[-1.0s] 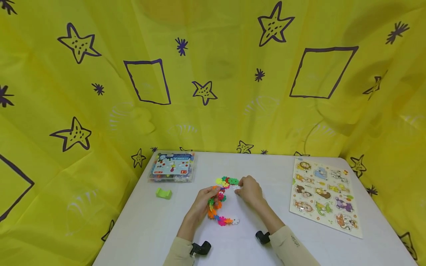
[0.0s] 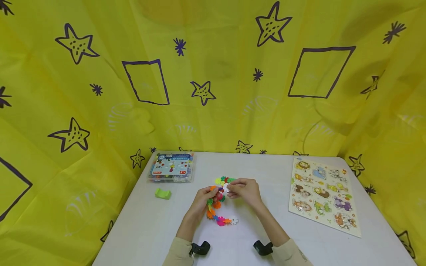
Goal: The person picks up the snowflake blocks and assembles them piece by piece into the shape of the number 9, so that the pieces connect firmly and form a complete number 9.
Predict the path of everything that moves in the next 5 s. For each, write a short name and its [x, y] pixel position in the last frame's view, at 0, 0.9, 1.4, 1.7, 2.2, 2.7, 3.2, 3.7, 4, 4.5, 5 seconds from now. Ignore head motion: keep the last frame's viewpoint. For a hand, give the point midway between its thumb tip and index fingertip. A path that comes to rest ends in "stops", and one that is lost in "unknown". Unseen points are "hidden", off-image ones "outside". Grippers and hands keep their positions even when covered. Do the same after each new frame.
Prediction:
white snowflake block: [226, 188] [223, 190] [223, 187] [220, 187] [219, 188] [218, 188] [219, 189] [220, 190] [218, 189] [216, 189] [214, 189]
green snowflake block: [231, 180] [231, 180] [231, 180] [236, 182] [227, 185] [226, 187] [224, 189] hidden hidden hidden hidden
right hand: [232, 187] [231, 187] [240, 181] [240, 184] [231, 188] [228, 190] [228, 191] [228, 191] [231, 186] [233, 182] [233, 183]

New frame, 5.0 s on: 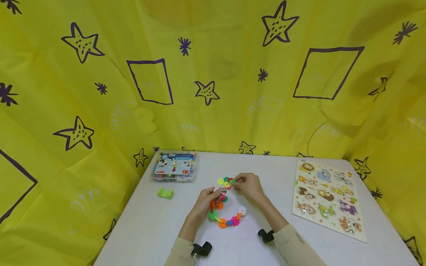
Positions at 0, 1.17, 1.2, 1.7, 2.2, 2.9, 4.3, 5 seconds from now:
green snowflake block: [232, 183] [227, 191] [227, 191] [224, 188] [223, 190] [221, 189] [221, 191] [217, 193]
red snowflake block: hidden [232, 181] [232, 181] [232, 181] [235, 183] [228, 187] [227, 192] hidden
right hand: [236, 184] [233, 190] [233, 191] [240, 182] [240, 185] [234, 188] [229, 193] [235, 183]

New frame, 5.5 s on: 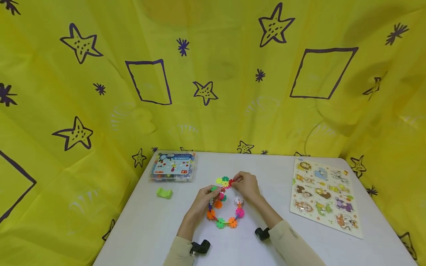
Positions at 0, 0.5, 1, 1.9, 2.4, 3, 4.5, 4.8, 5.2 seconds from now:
green snowflake block: [214, 189] [212, 189] [212, 189] [211, 191] [210, 197] stops
red snowflake block: [231, 183] [228, 184] [223, 189] [223, 188] [220, 189] [220, 189] [217, 188] stops
yellow snowflake block: hidden hidden hidden hidden [226, 183] [229, 183] [222, 188] stops
right hand: [236, 183] [232, 184] [231, 187] [230, 183] [230, 184] [233, 184] [226, 190] stops

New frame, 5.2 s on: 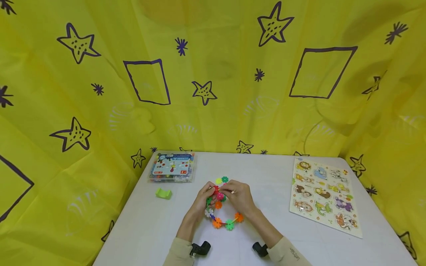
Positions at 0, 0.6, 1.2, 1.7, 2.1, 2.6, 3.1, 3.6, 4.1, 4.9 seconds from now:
green snowflake block: [209, 201] [204, 199] [204, 203] [205, 202] [206, 202] [206, 202] [208, 204] [206, 203] [205, 206] [206, 210]
red snowflake block: [216, 190] [210, 188] [209, 188] [210, 187] [209, 187] [210, 187] [210, 189] [209, 189] [209, 193] [208, 199]
pink snowflake block: [220, 197] [220, 197] [221, 195] [224, 185] [224, 185] [223, 187] [222, 187] [221, 187] [218, 189] [217, 190]

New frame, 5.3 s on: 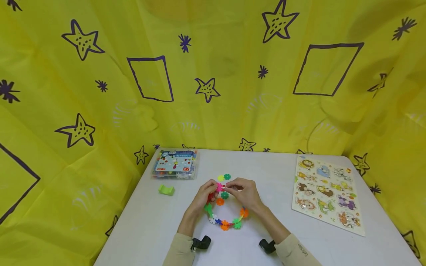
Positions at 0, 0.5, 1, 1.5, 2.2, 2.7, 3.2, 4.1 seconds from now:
right hand: [228, 190] [229, 190] [228, 190] [233, 189] [240, 185] [238, 185] [237, 186] [236, 181]

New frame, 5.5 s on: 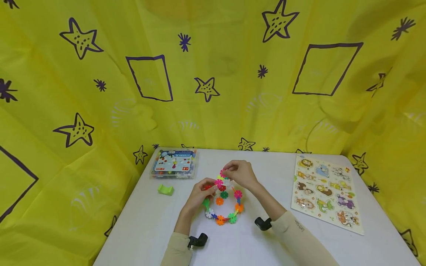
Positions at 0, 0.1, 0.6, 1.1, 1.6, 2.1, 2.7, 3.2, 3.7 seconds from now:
multicolored snowflake block chain: [223, 203] [223, 203] [223, 203] [223, 204] [221, 204] [221, 206] [220, 208] [218, 210] [216, 210]
pink snowflake block: [223, 173] [222, 174] [219, 177] [219, 177] [218, 179] [218, 181] [218, 182] [218, 183] [212, 185]
right hand: [226, 173] [225, 173] [222, 177] [221, 175] [218, 177] [220, 180] [220, 181] [221, 182] [225, 188]

